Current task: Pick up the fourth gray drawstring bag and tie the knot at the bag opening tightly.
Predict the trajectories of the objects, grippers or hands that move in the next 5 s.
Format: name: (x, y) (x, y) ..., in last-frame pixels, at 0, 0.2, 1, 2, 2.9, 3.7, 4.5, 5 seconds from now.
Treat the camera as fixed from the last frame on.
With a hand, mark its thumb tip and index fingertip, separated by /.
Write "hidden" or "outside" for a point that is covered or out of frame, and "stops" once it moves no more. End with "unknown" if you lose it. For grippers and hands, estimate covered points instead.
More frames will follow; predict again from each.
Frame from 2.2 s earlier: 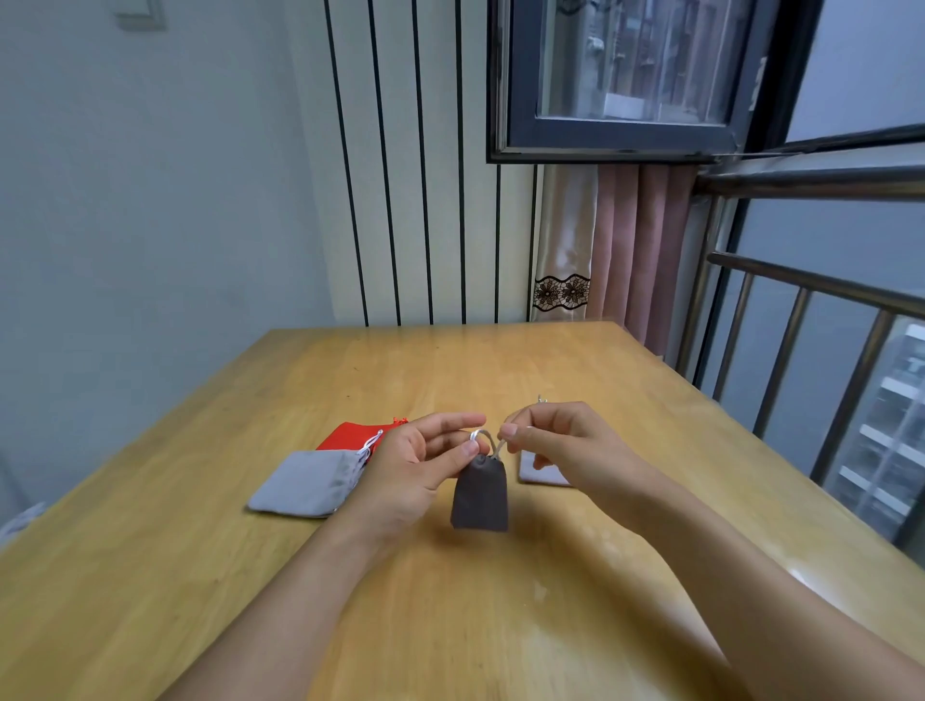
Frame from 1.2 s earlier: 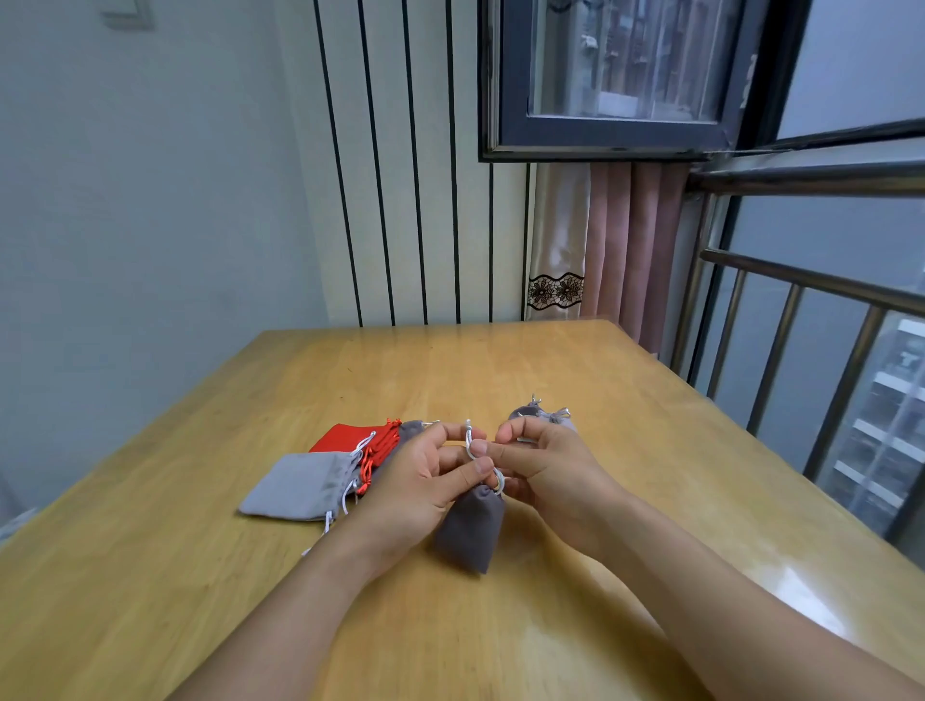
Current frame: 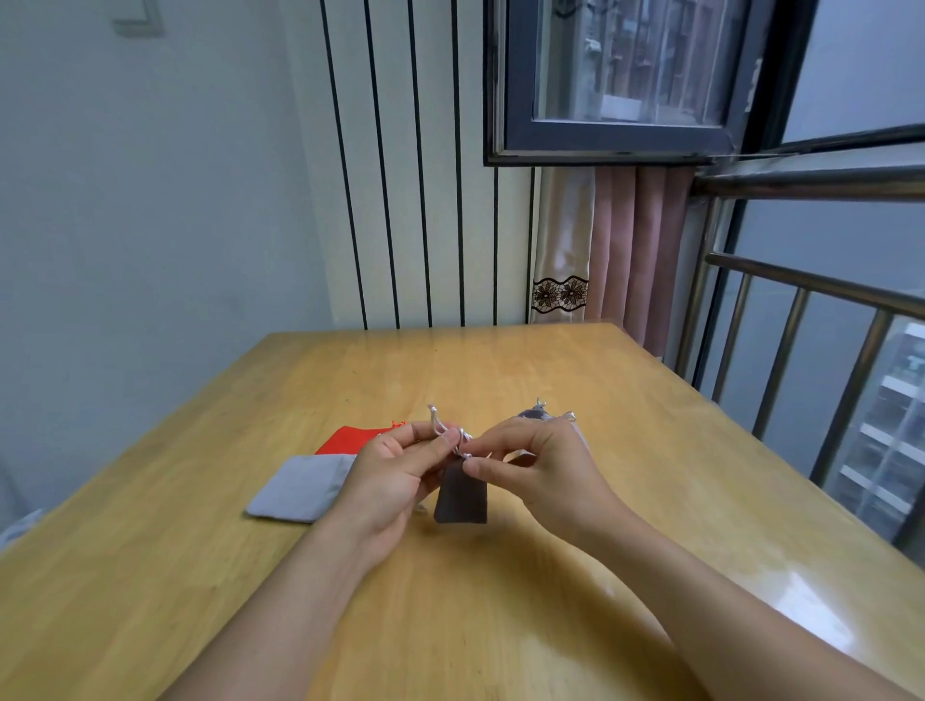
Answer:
small dark gray drawstring bag: (461, 493) (467, 495) (483, 495) (482, 498) (481, 424) (491, 470) (487, 449) (466, 493)
left hand: (455, 434)/(462, 431) (463, 439)/(467, 434) (474, 442)/(477, 435) (478, 450)/(488, 442) (438, 412)/(449, 416) (477, 480)/(476, 461) (495, 461)/(505, 485) (470, 437)/(490, 456)
right hand: (466, 464)/(462, 454) (471, 452)/(466, 457) (475, 452)/(488, 456) (476, 459)/(471, 470) (522, 397)/(507, 408) (500, 423)/(503, 436) (486, 474)/(514, 505) (486, 457)/(500, 488)

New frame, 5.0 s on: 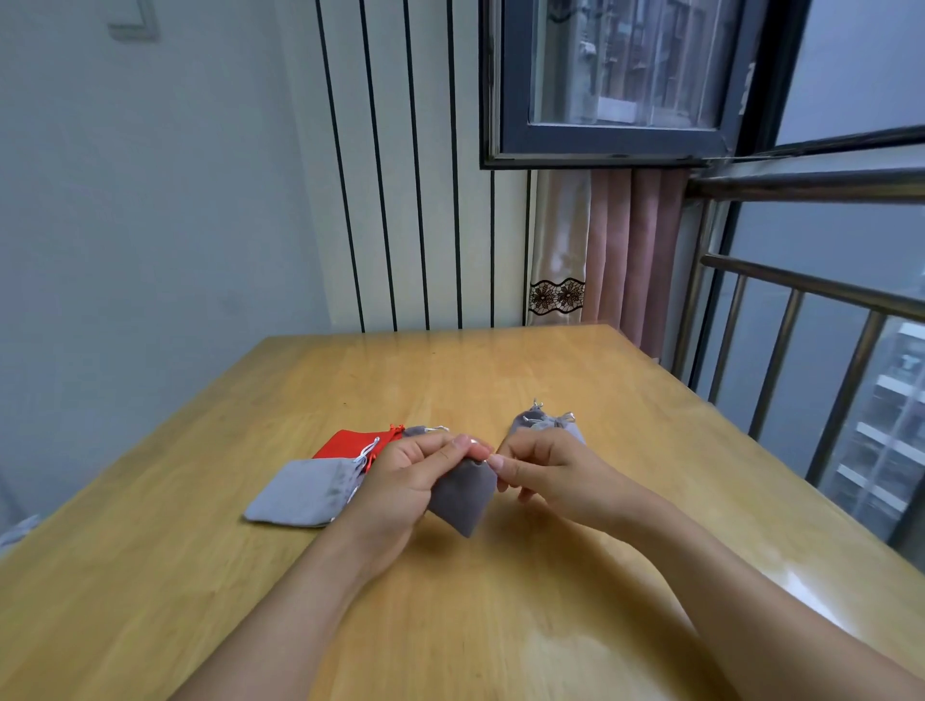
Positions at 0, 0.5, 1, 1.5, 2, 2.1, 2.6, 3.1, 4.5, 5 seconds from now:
small dark gray drawstring bag: (464, 496) (469, 509) (468, 542) (458, 514) (456, 533) (457, 530) (476, 526) (467, 503) (481, 509) (487, 507)
left hand: (468, 440)/(488, 459) (477, 461)/(491, 469) (487, 492)/(503, 510) (479, 464)/(484, 454) (487, 479)/(488, 449) (492, 477)/(488, 446) (489, 469)/(488, 432) (474, 453)/(481, 448) (477, 462)/(483, 458) (487, 465)/(489, 464)
right hand: (484, 460)/(498, 491) (493, 458)/(486, 450) (490, 500)/(494, 499) (494, 454)/(496, 461) (476, 480)/(469, 491) (478, 471)/(478, 476) (485, 462)/(490, 468) (486, 458)/(478, 467) (478, 437)/(492, 474) (485, 454)/(501, 469)

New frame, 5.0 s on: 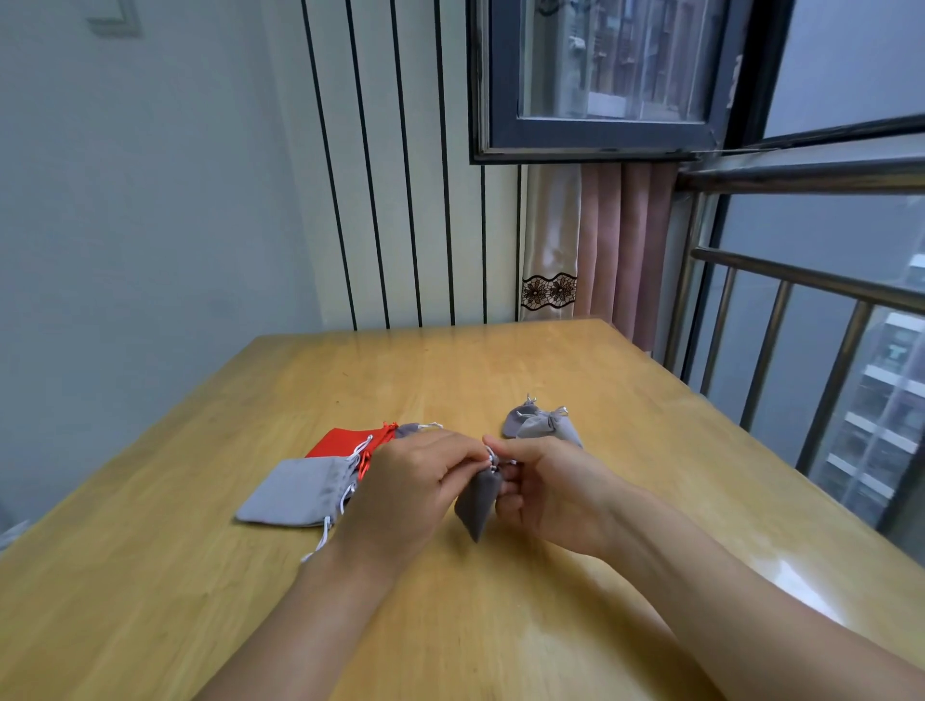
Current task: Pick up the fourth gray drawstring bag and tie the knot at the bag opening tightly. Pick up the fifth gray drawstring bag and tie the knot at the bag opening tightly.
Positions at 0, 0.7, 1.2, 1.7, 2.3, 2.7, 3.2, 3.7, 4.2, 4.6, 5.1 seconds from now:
small dark gray drawstring bag: (478, 500) (486, 487) (478, 488) (504, 463) (530, 441) (530, 441) (530, 441) (530, 441) (530, 441) (530, 441) hidden
small dark gray drawstring bag: (408, 429) (408, 429) (408, 429) (408, 429) (446, 466) (454, 483) (465, 450) (458, 474) (471, 470) (454, 453) (466, 445)
light gray drawstring bags: (295, 491) (295, 491) (295, 491) (295, 491) (310, 475) (274, 482) (296, 481) stops
red drawstring bags: (344, 444) (344, 444) (344, 444) (344, 444) (406, 442) (379, 443) (350, 438) stops
left hand: (481, 459)/(483, 458) (473, 453)/(470, 457) (469, 448)/(481, 453) (435, 438)/(420, 408) (403, 451)/(400, 460) (384, 448)/(361, 435) (472, 445)/(467, 424) (421, 411)/(455, 430) (447, 435)/(473, 462) (415, 417)/(414, 452) (411, 395)/(414, 425)
right hand: (478, 449)/(495, 464) (495, 442)/(503, 448) (489, 443)/(492, 454) (497, 448)/(512, 448) (433, 520)/(427, 450) (456, 503)/(465, 492) (478, 449)/(459, 449) (486, 442)/(495, 473) (491, 436)/(499, 462) (510, 412)/(511, 440) (508, 404)/(514, 413)

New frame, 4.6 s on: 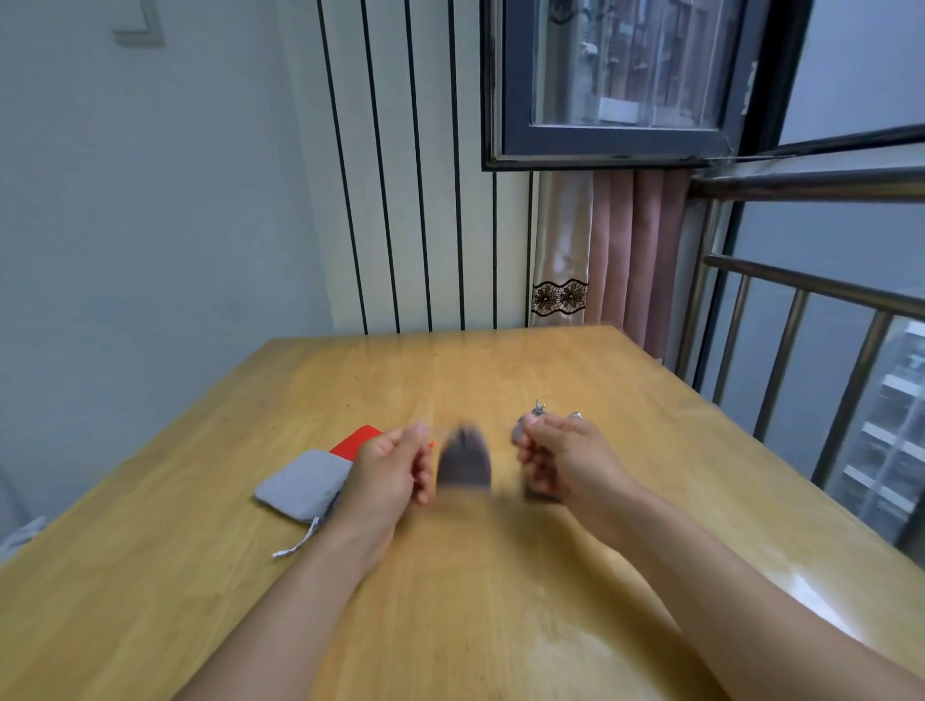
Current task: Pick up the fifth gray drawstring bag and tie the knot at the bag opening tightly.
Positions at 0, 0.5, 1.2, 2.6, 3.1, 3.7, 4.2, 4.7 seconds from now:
small dark gray drawstring bag: (464, 460) (477, 453) (485, 485) (491, 451) (492, 497) (475, 505) (514, 513) (511, 467)
left hand: (425, 423)/(424, 457) (422, 402)/(424, 431) (455, 431)/(470, 431) (477, 457)/(474, 443) (469, 466)/(473, 455) (469, 449)/(477, 441) (482, 464)/(492, 455) (459, 424)/(472, 462)
right hand: (520, 420)/(521, 448) (518, 411)/(524, 421) (491, 431)/(486, 425) (476, 475)/(480, 435) (467, 496)/(481, 475) (470, 467)/(463, 467) (499, 453)/(498, 474) (541, 387)/(552, 416)

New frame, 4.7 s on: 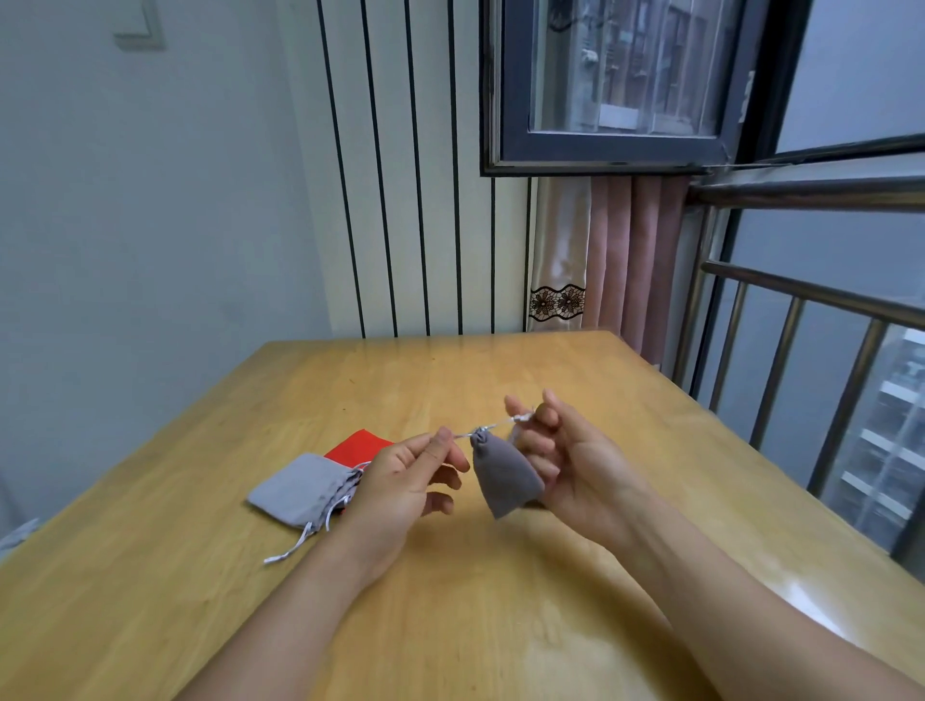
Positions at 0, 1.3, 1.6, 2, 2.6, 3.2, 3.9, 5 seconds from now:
small dark gray drawstring bag: (504, 474) (512, 470) (486, 493) (482, 530) (473, 502) (462, 516) (452, 551) (453, 520)
left hand: (453, 430)/(465, 469) (429, 409)/(441, 449) (436, 410)/(431, 454) (464, 459)/(449, 452) (467, 454)/(463, 494) (466, 458)/(483, 463) (483, 502)/(488, 519) (462, 467)/(458, 452)
right hand: (536, 394)/(547, 423) (523, 400)/(521, 421) (505, 411)/(524, 439) (467, 456)/(501, 476) (480, 462)/(477, 455) (482, 475)/(483, 485) (478, 505)/(475, 494) (493, 471)/(480, 463)

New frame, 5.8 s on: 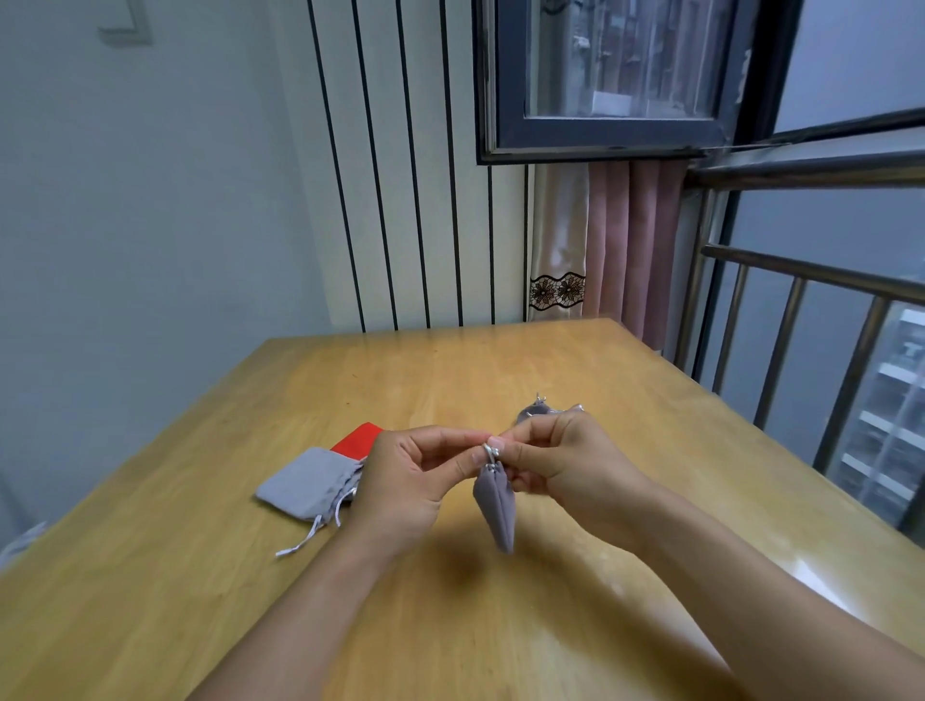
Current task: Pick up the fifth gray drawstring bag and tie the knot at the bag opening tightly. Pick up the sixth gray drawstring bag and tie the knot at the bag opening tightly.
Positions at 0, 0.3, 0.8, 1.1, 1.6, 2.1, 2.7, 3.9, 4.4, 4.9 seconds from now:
small dark gray drawstring bag: (496, 504) (479, 492) (483, 506) (498, 500) (494, 512) (501, 507) (475, 469) (532, 474) (532, 474) hidden
small dark gray drawstring bag: hidden hidden hidden hidden hidden hidden (375, 495) (454, 494) (487, 427) (473, 482)
light gray drawstring bags: (309, 483) (309, 483) (309, 483) (309, 483) (309, 483) (309, 483) (309, 483) (351, 473) (310, 476) (327, 478)
red drawstring bags: (358, 441) (358, 441) (358, 441) (358, 441) (358, 441) (358, 441) (358, 441) (435, 443) (405, 437) (376, 435)
left hand: (488, 450)/(490, 436) (471, 444)/(481, 441) (480, 452)/(471, 430) (482, 451)/(480, 441) (483, 454)/(483, 436) (496, 459)/(499, 449) (451, 428)/(463, 438) (468, 517)/(458, 448) (483, 502)/(434, 434) (472, 439)/(468, 440)
right hand: (490, 448)/(489, 458) (486, 454)/(480, 459) (480, 470)/(485, 468) (489, 452)/(474, 462) (482, 442)/(478, 468) (489, 439)/(497, 457) (489, 442)/(493, 450) (458, 510)/(437, 493) (522, 411)/(521, 433) (496, 453)/(501, 481)

